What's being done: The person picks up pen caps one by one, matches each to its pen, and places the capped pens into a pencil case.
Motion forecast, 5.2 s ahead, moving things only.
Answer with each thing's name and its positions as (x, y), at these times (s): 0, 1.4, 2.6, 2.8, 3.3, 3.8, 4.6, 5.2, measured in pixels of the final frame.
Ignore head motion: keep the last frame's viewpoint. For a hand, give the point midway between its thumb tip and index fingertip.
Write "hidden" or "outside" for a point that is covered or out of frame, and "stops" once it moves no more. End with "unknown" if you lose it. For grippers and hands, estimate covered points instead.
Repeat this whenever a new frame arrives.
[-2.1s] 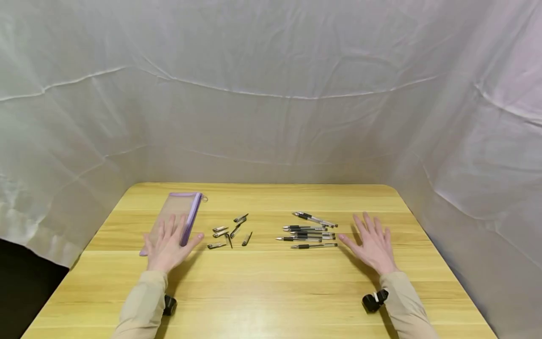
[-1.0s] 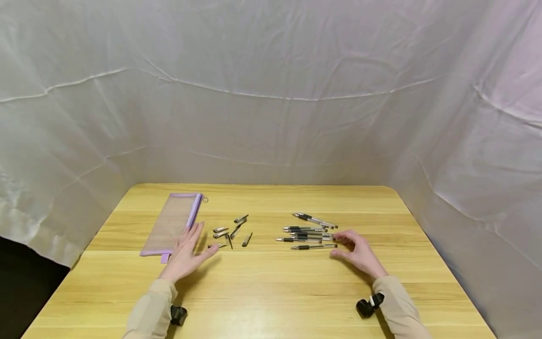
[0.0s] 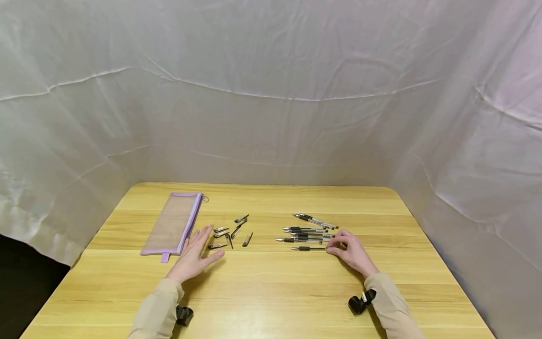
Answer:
clear pen with black grip: (315, 249) (312, 250) (312, 250) (312, 249) (312, 249) (312, 249) (304, 251) (296, 253)
clear pen cap with black clip: (247, 239) (249, 238) (251, 242) (250, 243) (247, 240) (246, 241) (250, 252) (258, 256)
left hand: (218, 239) (248, 239) (249, 243) (249, 244) (247, 244) (245, 244) (248, 252) (256, 256)
right hand: (328, 249) (325, 251) (325, 250) (325, 250) (326, 251) (323, 250) (316, 252) (309, 254)

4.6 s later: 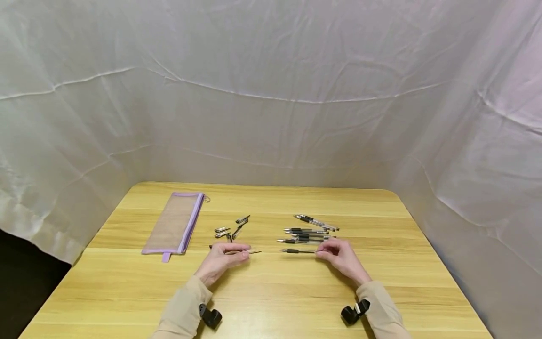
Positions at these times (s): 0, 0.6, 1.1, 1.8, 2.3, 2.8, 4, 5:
clear pen with black grip: (305, 252) (297, 255) (294, 255) (292, 256) (291, 255) (293, 255) (288, 255) (285, 258)
clear pen cap with black clip: (252, 252) (259, 256) (263, 256) stops
left hand: (250, 252) (257, 257) (261, 256) (263, 257) stops
right hand: (317, 254) (310, 255) (308, 256) (305, 256) (305, 256) (306, 256) (303, 256) (300, 258)

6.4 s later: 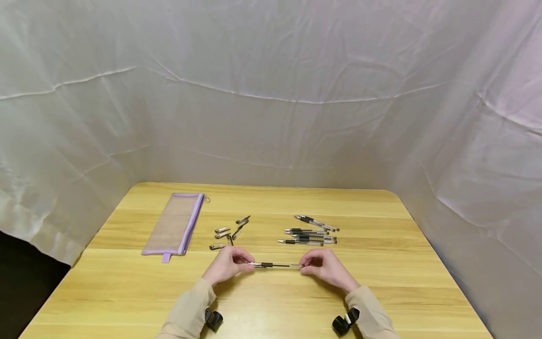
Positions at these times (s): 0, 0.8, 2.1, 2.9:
left hand: (256, 266) (254, 274) (251, 255) (247, 254)
right hand: (301, 269) (301, 276) (319, 244) (318, 245)

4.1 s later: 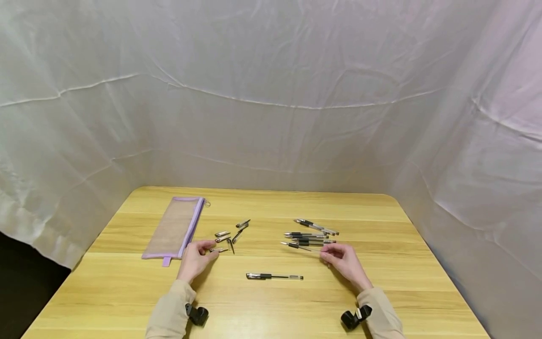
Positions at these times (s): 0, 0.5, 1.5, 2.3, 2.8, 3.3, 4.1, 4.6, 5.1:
clear pen with black grip: (305, 249) (304, 249) (304, 248) (305, 244) (298, 249) (293, 254) stops
clear pen cap with black clip: (218, 250) (219, 250) (221, 252) (227, 248) (245, 250) (255, 254) (261, 256) stops
left hand: (218, 248) (218, 249) (219, 254) (227, 248) (242, 251) (252, 254) (257, 257) stops
right hand: (321, 254) (320, 255) (321, 254) (322, 249) (316, 253) (312, 255) stops

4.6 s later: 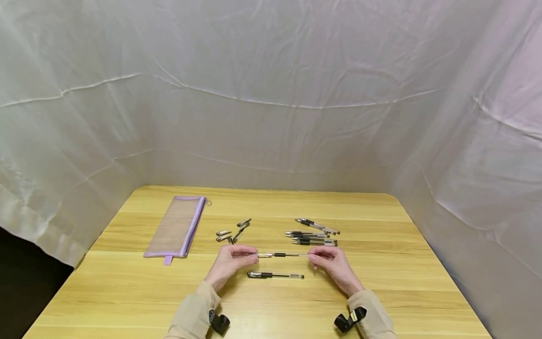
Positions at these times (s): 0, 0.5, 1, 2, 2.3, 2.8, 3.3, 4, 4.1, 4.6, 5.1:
clear pen with black grip: (291, 255) (292, 254) (292, 255) (286, 257) (284, 257) (281, 259) (282, 262) (280, 267) stops
clear pen cap with black clip: (263, 255) (262, 255) (264, 255) (263, 257) (262, 259) (259, 258) (259, 262) stops
left hand: (258, 256) (258, 256) (259, 256) (260, 259) (260, 261) (258, 258) (258, 263) (256, 266) (256, 266) (250, 255) (247, 254)
right hand: (311, 256) (311, 255) (311, 255) (305, 258) (304, 257) (301, 261) (302, 264) (301, 267) (301, 267) (319, 248) (331, 241)

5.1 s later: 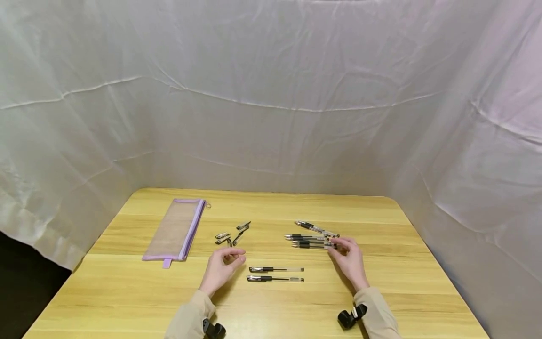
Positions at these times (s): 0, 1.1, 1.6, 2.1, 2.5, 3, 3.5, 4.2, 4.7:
left hand: (247, 256) (247, 258) (246, 257) (238, 253) (230, 248) (231, 249) (228, 253) (227, 251) (222, 244)

